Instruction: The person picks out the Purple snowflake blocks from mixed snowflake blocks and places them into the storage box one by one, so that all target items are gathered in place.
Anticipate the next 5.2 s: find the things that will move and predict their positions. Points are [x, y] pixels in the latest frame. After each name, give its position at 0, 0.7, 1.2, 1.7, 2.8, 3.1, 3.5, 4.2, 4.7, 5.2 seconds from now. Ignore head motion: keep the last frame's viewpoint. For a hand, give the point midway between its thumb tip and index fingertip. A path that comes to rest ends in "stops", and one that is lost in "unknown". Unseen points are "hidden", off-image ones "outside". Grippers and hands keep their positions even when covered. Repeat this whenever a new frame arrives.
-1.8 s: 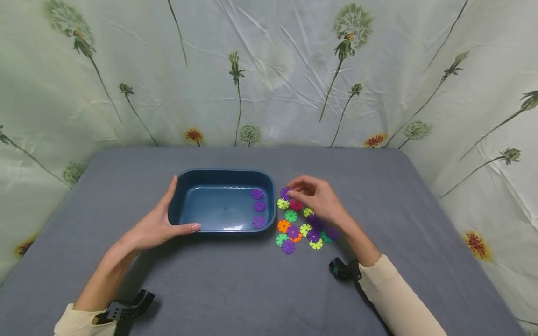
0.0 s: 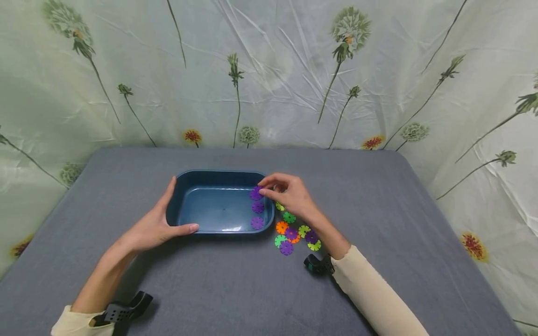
purple snowflake block: [258, 191] [255, 187] [248, 189] [244, 191] [242, 198] stops
right hand: [257, 191] [253, 185] [245, 188] [241, 190] [240, 192] [242, 192] [248, 196] [269, 192] [280, 197] [290, 206]

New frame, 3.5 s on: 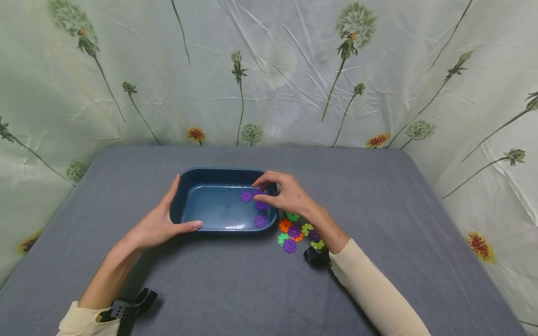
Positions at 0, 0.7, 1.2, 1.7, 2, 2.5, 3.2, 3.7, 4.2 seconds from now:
right hand: [251, 195] [272, 190] [283, 195] [293, 205] [300, 207] [310, 213] [314, 220] stops

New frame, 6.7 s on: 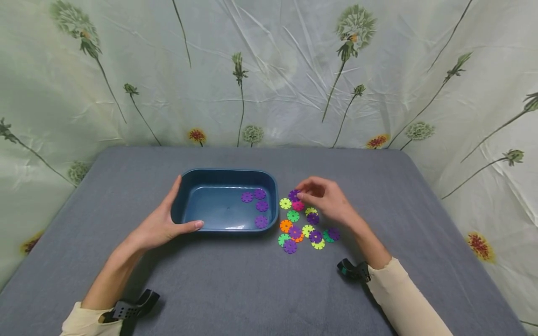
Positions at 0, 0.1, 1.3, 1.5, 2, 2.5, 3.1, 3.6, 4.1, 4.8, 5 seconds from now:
purple snowflake block: [294, 195] [292, 195] [272, 195] [268, 195] [260, 196] [253, 199] [248, 204] [248, 206] stops
right hand: [296, 195] [294, 195] [272, 193] [268, 194] [260, 195] [252, 198] [246, 203] [245, 205] [248, 201] [265, 194] [270, 194]

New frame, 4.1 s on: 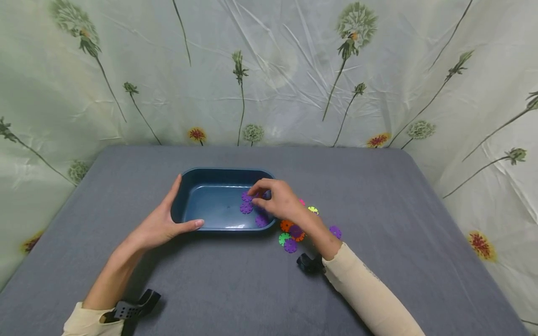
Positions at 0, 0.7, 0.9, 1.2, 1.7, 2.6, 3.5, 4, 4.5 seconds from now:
right hand: [248, 200] [265, 193] [270, 193] [277, 195] [286, 204] [290, 226] [291, 233] [292, 231] [292, 222]

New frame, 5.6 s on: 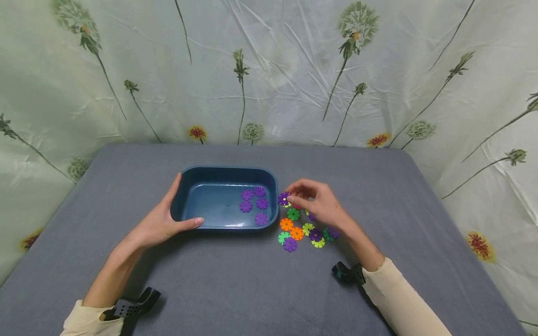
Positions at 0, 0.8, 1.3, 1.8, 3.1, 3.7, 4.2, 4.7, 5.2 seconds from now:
purple snowflake block: [284, 199] [265, 202] [259, 206] [255, 203] [246, 217] [246, 222] stops
right hand: [285, 198] [267, 203] [260, 206] [255, 204] [243, 215] [245, 210] [256, 201] [275, 202] [292, 200]

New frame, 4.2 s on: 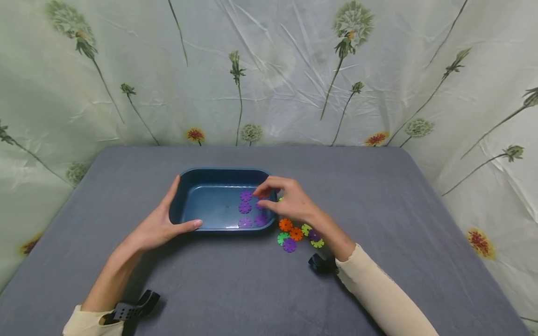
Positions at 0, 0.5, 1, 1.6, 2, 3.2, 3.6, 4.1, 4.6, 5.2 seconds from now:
purple snowflake block: hidden hidden [313, 216] [313, 216] [313, 215] [307, 206] [300, 200] [293, 193] [285, 188] [271, 186]
right hand: [254, 202] [272, 202] [290, 201] [304, 207] [309, 212] [305, 207] [298, 200] [292, 194] [283, 189] [269, 185]

